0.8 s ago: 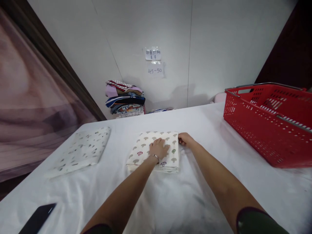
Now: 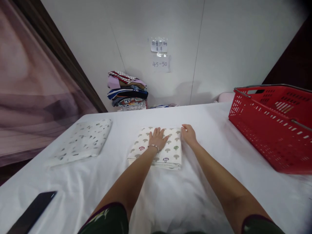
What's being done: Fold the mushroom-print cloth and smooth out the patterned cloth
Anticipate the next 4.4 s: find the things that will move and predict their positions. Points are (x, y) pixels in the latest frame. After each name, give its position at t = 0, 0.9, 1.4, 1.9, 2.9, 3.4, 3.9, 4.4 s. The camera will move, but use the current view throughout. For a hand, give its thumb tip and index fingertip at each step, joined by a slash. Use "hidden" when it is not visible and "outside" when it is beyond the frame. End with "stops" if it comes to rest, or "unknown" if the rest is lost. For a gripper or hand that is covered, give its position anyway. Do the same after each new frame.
left hand: (168, 136)/(164, 129) (150, 148)/(149, 142) (150, 175)/(152, 170) (173, 170)/(174, 171) (169, 168)/(169, 165) (170, 173)/(172, 169) (131, 168)/(128, 163) (129, 165)/(132, 162)
right hand: (181, 128)/(180, 125) (173, 154)/(173, 147) (176, 168)/(172, 162) (178, 166)/(174, 164) (178, 164)/(175, 160) (178, 169)/(173, 164) (179, 169)/(174, 164) (180, 169)/(175, 165)

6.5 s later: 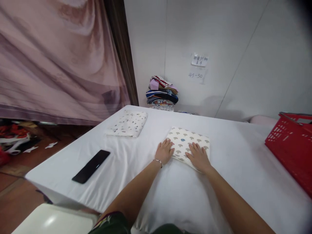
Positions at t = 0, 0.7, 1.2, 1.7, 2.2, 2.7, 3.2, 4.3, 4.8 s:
left hand: (173, 149)/(174, 144) (175, 126)/(174, 125) (166, 122)/(167, 125) (183, 135)/(181, 130) (180, 133)/(179, 128) (170, 142)/(164, 139) (166, 147)/(161, 142) (171, 159)/(173, 158) (172, 159)/(173, 158)
right hand: (187, 152)/(188, 145) (187, 153)/(189, 146) (187, 154)/(189, 146) (188, 147)/(189, 141) (195, 142)/(198, 137) (207, 164)/(210, 158) (207, 169)/(207, 160) (188, 166)/(185, 165) (188, 165)/(186, 165)

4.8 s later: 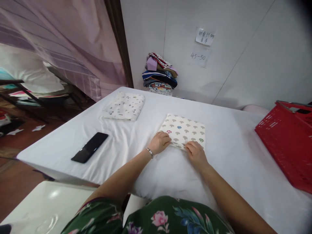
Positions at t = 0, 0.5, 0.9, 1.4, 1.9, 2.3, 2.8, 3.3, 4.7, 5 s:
left hand: (171, 142)/(172, 141) (175, 143)/(176, 140) (175, 142)/(174, 142) (174, 143)/(175, 141) (173, 142)/(174, 141) (171, 144)/(174, 143) (175, 135)/(173, 134) (177, 135)/(172, 126) (176, 152)/(179, 141) (168, 131)/(168, 129)
right hand: (187, 147)/(184, 147) (185, 148)/(183, 144) (188, 146)/(184, 144) (187, 149)/(184, 147) (188, 148)/(183, 146) (189, 148)/(184, 146) (177, 153)/(175, 141) (181, 139)/(179, 132) (194, 163)/(192, 151) (207, 145)/(207, 139)

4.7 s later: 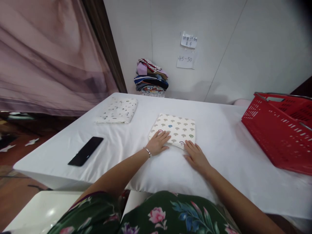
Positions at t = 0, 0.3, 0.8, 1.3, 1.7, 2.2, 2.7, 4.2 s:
cream mushroom-print cloth: (174, 131) (175, 130) (174, 132) (174, 132) (178, 99) (173, 137) (172, 137) (174, 141)
left hand: (168, 147)/(171, 137) (160, 129)/(160, 127) (162, 120)/(160, 122) (162, 122)/(162, 123) (160, 99)/(158, 94) (153, 137)/(157, 137) (165, 144)/(165, 134) (165, 121)/(165, 122)
right hand: (186, 155)/(183, 145) (196, 138)/(197, 133) (188, 123)/(189, 125) (188, 126)/(186, 126) (194, 103)/(195, 98) (192, 145)/(189, 141) (186, 142)/(184, 132) (182, 121)/(181, 122)

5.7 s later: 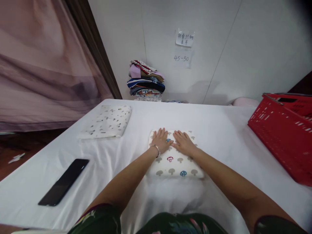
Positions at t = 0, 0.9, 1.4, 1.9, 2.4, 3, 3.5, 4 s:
cream mushroom-print cloth: (175, 155) (176, 153) (176, 153) (196, 154) (196, 151) (195, 153) stops
left hand: (172, 140)/(168, 132) (160, 134)/(157, 130) (156, 143)/(152, 145) (178, 171)/(175, 171) (168, 157)/(166, 152) (169, 159)/(167, 159) (168, 159)/(167, 159) (171, 159)/(169, 157)
right hand: (172, 144)/(173, 134) (193, 142)/(194, 136) (197, 156)/(196, 149) (206, 133)/(206, 125) (186, 172)/(181, 160) (177, 166)/(172, 155) stops

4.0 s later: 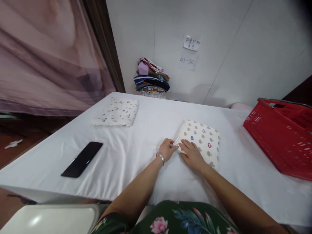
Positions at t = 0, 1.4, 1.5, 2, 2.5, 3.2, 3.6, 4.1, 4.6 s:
left hand: (177, 146)/(174, 145) (177, 146)/(174, 146) (177, 146)/(175, 146) (175, 147)/(173, 149) (177, 146)/(174, 149) (178, 147)/(177, 152) (178, 147)/(175, 151) stops
right hand: (183, 154)/(178, 145) (185, 120)/(187, 120) (184, 121)/(186, 121) (184, 120)/(188, 120) (183, 120)/(186, 122) (184, 121)/(185, 124) (184, 117)/(185, 121) (180, 129)/(182, 125) (188, 130)/(190, 125)

